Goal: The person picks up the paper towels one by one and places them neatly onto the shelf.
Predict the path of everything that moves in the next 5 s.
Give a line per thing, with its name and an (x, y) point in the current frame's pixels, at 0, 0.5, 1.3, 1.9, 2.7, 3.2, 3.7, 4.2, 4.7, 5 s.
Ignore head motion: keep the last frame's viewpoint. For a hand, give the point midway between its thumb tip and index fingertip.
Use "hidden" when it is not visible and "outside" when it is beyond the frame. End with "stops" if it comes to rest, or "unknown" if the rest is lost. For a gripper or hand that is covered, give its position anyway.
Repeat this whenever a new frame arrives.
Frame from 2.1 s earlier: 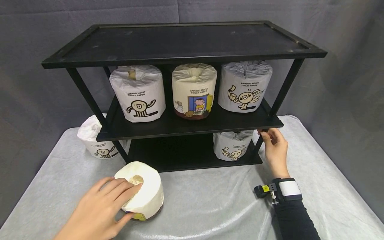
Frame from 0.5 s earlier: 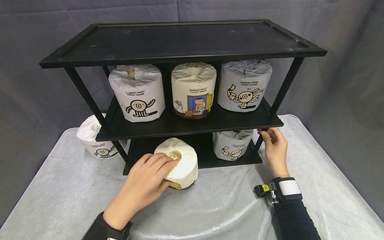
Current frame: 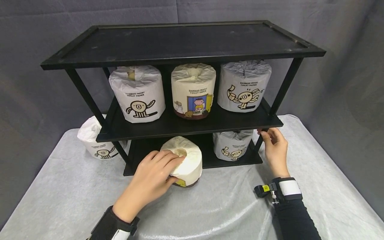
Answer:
cream toilet paper roll with colorful cartoon wrapper: (182, 161) (187, 159) (191, 154) (194, 148) stops
left hand: (182, 165) (187, 161) (193, 154) (197, 147) (199, 142) (200, 141) (200, 144) (196, 149) (186, 164) (174, 172)

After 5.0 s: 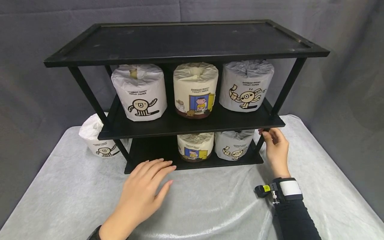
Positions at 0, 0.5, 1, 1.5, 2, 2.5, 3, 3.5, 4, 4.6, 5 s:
white toilet paper roll with striped cartoon wrapper: (101, 136) (101, 136) (101, 136) (101, 136) (101, 136) (101, 136) (101, 136) (101, 136) (100, 136) (99, 136) (91, 138)
left hand: (175, 170) (156, 181) (133, 181) (114, 168) (110, 156) (107, 144) (108, 138) (111, 136) (112, 137) (110, 138) (103, 141)

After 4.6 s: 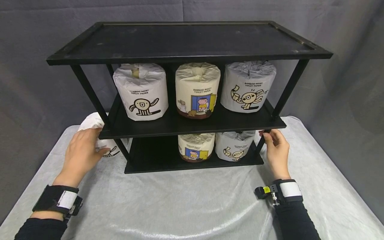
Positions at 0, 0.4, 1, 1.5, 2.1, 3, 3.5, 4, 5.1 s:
white toilet paper roll with striped cartoon wrapper: (99, 135) (92, 137) (87, 148) (82, 158) (81, 165) (85, 175) (91, 179) (102, 179) (128, 171)
left hand: (110, 138) (104, 141) (97, 152) (93, 161) (89, 167) (94, 178) (100, 183) (109, 184) (134, 176)

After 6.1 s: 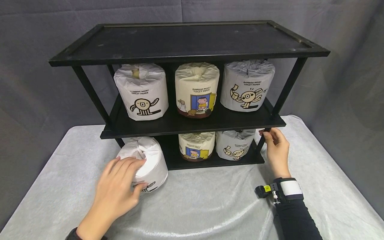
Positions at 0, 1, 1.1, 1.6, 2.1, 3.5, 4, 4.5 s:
white toilet paper roll with striped cartoon wrapper: (143, 165) (147, 162) (147, 162) (149, 158) (148, 154) (151, 148) (151, 148) hidden
left hand: (148, 169) (153, 165) (153, 164) (155, 159) (156, 155) (159, 146) (159, 144) unknown

